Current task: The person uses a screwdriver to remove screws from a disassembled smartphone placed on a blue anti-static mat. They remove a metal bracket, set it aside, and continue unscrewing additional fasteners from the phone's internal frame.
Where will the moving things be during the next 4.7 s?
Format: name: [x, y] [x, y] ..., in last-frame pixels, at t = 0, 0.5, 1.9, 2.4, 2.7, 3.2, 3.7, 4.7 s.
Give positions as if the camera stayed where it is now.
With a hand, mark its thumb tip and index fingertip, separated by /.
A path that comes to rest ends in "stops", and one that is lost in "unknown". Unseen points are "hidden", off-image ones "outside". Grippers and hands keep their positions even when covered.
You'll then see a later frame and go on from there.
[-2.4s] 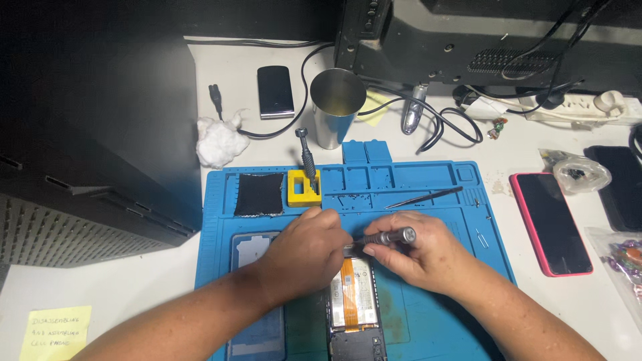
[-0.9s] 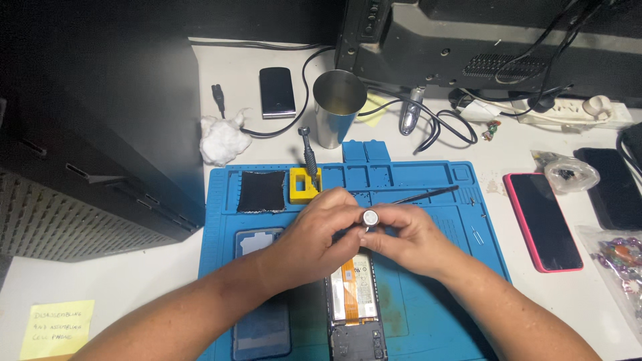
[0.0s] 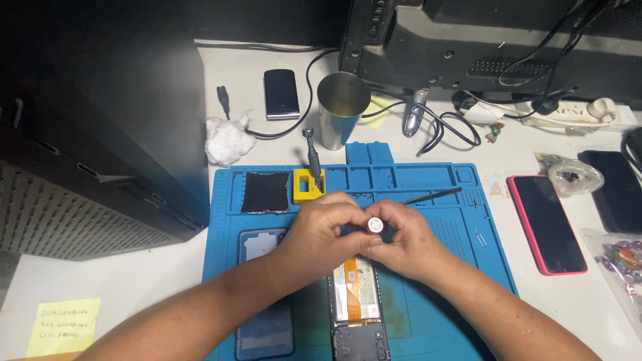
gray precision screwdriver with silver cap: [373, 227] [373, 223] [381, 219] [378, 220] [390, 213] [379, 216] stops
left hand: [375, 237]/[374, 228] [371, 234]/[370, 229] [321, 240]/[333, 224] [322, 237]/[333, 220] [320, 232]/[327, 231] [328, 246]/[326, 250] [334, 247]/[327, 251] [333, 252]/[335, 248]
right hand: [351, 251]/[364, 228] [353, 246]/[372, 233] [369, 228]/[366, 212] [367, 228]/[363, 212] [377, 220]/[373, 214] [369, 216]/[366, 215] [366, 215]/[365, 214] [370, 225]/[366, 218]

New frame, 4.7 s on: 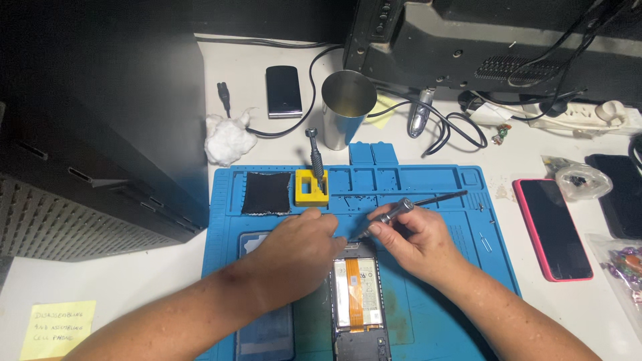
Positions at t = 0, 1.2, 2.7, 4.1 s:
gray precision screwdriver with silver cap: [384, 219] [381, 227] [357, 215] [390, 203]
left hand: [335, 254]/[337, 250] [336, 238]/[340, 239] [352, 234]/[372, 197] [323, 250]/[329, 260]
right hand: [374, 228]/[370, 220] [360, 236]/[374, 236] [341, 240]/[355, 230] [372, 211]/[377, 211]

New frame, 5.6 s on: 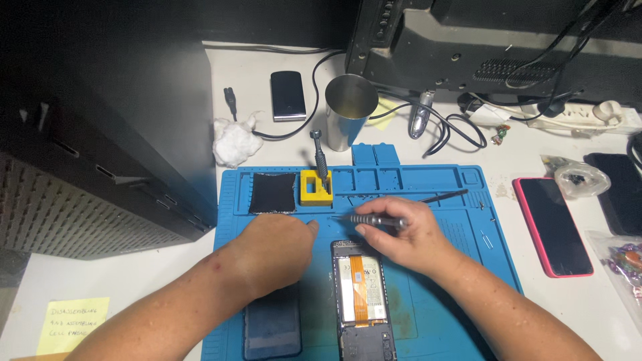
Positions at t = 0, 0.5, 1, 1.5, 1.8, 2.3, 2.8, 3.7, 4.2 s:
gray precision screwdriver with silver cap: [373, 220] [380, 238] [375, 239] [377, 239] [378, 240] [377, 241] [379, 241] [374, 245] [367, 244]
left hand: [302, 237]/[307, 231] [301, 257]/[320, 249] [303, 257]/[322, 245] [297, 259]/[331, 240] [300, 263]/[333, 238] [298, 259]/[332, 241] [297, 258]/[333, 242] [308, 260]/[326, 243] [329, 232]/[335, 233]
right hand: [359, 229]/[361, 217] [371, 250]/[368, 236] [368, 250]/[365, 237] [369, 251]/[366, 238] [370, 251]/[366, 241] [370, 251]/[365, 241] [371, 251]/[367, 241] [364, 253]/[361, 243] [355, 253]/[359, 243]

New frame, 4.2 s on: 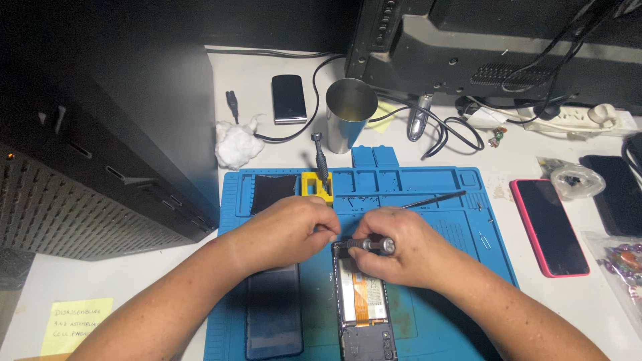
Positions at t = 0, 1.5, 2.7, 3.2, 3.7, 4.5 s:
gray precision screwdriver with silver cap: [367, 245] [356, 233] [356, 210] [352, 211] [374, 214] [368, 245]
left hand: [330, 232]/[336, 234] [340, 243]/[344, 245] [342, 287]/[333, 244] [315, 258]/[309, 222] [320, 263]/[312, 257] [328, 270]/[324, 263]
right hand: [356, 253]/[360, 244] [340, 243]/[337, 241] [344, 217]/[340, 207] [340, 217]/[337, 209] [361, 225]/[355, 219] [362, 255]/[349, 252]

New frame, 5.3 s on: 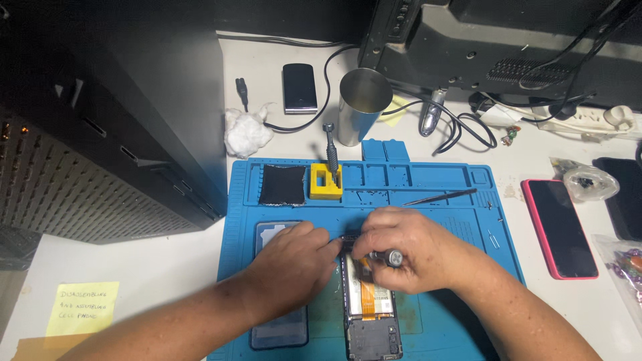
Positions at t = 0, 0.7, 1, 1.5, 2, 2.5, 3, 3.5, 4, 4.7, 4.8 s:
gray precision screwdriver with silver cap: [378, 255] [376, 252] [373, 248] [365, 243] [360, 230] [360, 231] [358, 227] [362, 233] [360, 238] [371, 234] [372, 234]
left hand: [335, 262]/[336, 251] [335, 262]/[331, 262] [334, 262]/[333, 260] [336, 251]/[344, 242] [355, 243]/[346, 238] [362, 253]/[355, 231] [352, 244]/[359, 240] [360, 245]/[354, 251] [357, 251]/[358, 245] [329, 268]/[336, 262] [330, 273]/[342, 260]
right hand: [368, 261]/[357, 261] [362, 260]/[355, 261] [362, 258]/[353, 252] [354, 257]/[350, 242] [338, 241]/[360, 238] [352, 250]/[365, 242] [356, 238]/[365, 238] [354, 241]/[350, 239] [353, 262]/[352, 242] [343, 239]/[376, 236] [344, 236]/[378, 237]

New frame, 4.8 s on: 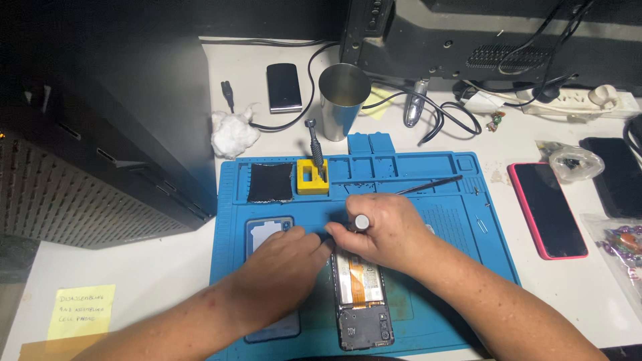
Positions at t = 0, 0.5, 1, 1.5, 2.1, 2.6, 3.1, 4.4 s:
gray precision screwdriver with silver cap: [357, 225] [405, 184] [424, 183] [418, 188] [408, 200] [404, 202] [418, 195] [416, 203]
left hand: [319, 266]/[331, 252] [322, 283]/[337, 244] [327, 274]/[334, 251] [326, 264]/[336, 247] [328, 277]/[331, 257] [329, 276]/[332, 255] [331, 262]/[330, 257] [339, 217]/[345, 217]
right hand: [330, 229]/[363, 227] [395, 165]/[397, 184] [415, 183]/[411, 185] [399, 197]/[394, 188] [389, 211]/[390, 200] [386, 213]/[387, 201] [396, 208]/[396, 198] [397, 217]/[393, 209]

